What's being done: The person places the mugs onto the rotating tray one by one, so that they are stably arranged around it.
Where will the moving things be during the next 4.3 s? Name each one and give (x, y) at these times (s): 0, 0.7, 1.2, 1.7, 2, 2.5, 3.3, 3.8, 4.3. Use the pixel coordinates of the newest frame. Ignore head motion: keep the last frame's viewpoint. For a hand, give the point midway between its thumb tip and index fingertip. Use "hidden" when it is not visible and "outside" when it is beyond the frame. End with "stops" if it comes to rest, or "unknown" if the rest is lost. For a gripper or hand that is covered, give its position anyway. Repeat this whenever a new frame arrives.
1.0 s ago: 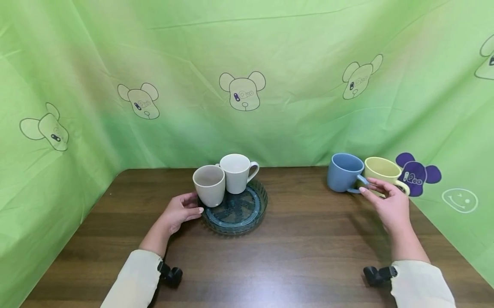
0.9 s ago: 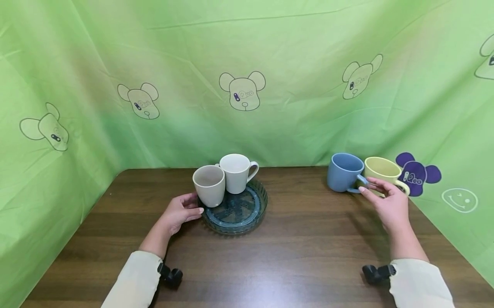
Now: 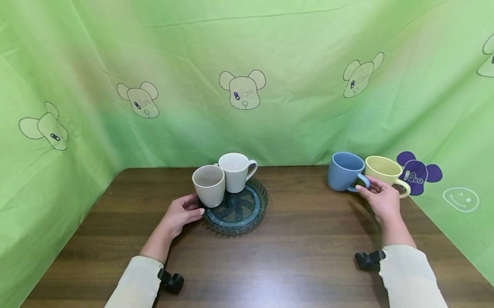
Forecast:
blue mug: (346, 172) (346, 171) (342, 173) (336, 171) (335, 169) (328, 170) (321, 170) (317, 170) (308, 170)
right hand: (371, 180) (373, 183) (370, 183) (365, 181) (363, 180) (356, 182) (349, 181) (344, 181) (336, 182)

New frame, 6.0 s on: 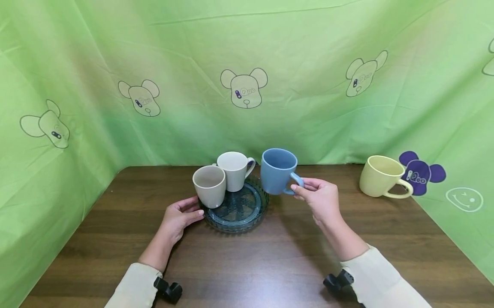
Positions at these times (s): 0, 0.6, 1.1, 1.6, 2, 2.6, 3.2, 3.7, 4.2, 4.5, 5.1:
blue mug: (278, 171) (265, 174) (258, 180) (255, 183) (253, 183) (252, 183) (251, 180) (251, 180) (251, 180) (249, 178) (247, 176)
beige mug: (210, 187) (210, 187) (210, 187) (210, 187) (210, 187) (210, 188) (210, 192) (210, 192) (210, 192) (211, 194) (213, 198)
white mug: (233, 171) (233, 171) (233, 171) (233, 171) (233, 171) (228, 170) (223, 169) (223, 169) (223, 169) (220, 169) (216, 170)
left hand: (213, 205) (213, 206) (213, 206) (214, 206) (214, 207) (215, 207) (210, 204) (210, 194) (211, 195) (211, 198) (212, 203)
right hand: (307, 183) (293, 186) (285, 193) (281, 197) (277, 199) (279, 195) (281, 189) (289, 190) (295, 188) (302, 188) (321, 187)

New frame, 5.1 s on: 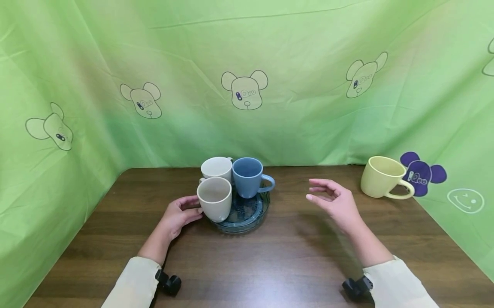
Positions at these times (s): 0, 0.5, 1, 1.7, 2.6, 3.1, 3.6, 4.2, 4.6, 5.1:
right hand: (322, 187) (340, 189) (362, 188) (386, 188) (413, 188) (424, 186) (427, 186) (418, 188) stops

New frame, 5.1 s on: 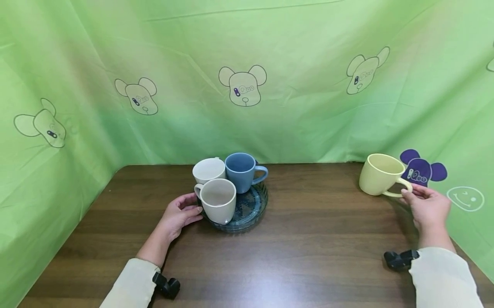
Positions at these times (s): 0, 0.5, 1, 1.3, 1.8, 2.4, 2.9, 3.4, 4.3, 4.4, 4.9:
blue mug: (241, 173) (241, 173) (241, 173) (241, 173) (238, 172) (238, 171) (238, 171) (235, 169) (233, 167) stops
yellow mug: (382, 175) (381, 174) (374, 167) (368, 167) (356, 168) (338, 173) (322, 173) (307, 174) (282, 177) (278, 177) (268, 176)
beige mug: (218, 201) (218, 201) (218, 201) (218, 201) (221, 202) (222, 202) (222, 202) (225, 202) (229, 203) stops
white mug: (208, 172) (208, 172) (208, 172) (208, 172) (207, 174) (207, 176) (207, 175) (206, 178) (205, 181) stops
right hand: (417, 188) (414, 188) (410, 183) (405, 183) (393, 184) (376, 189) (360, 189) (344, 189) (318, 193) (315, 192) (302, 190)

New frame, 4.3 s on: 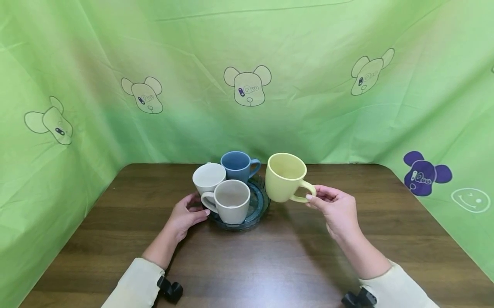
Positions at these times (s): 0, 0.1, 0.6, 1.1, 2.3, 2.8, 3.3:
yellow mug: (285, 177) (282, 177) (271, 176) (266, 177) (258, 179) stops
right hand: (321, 193) (318, 193) (305, 190) (297, 190) (287, 195) (281, 199) (278, 201)

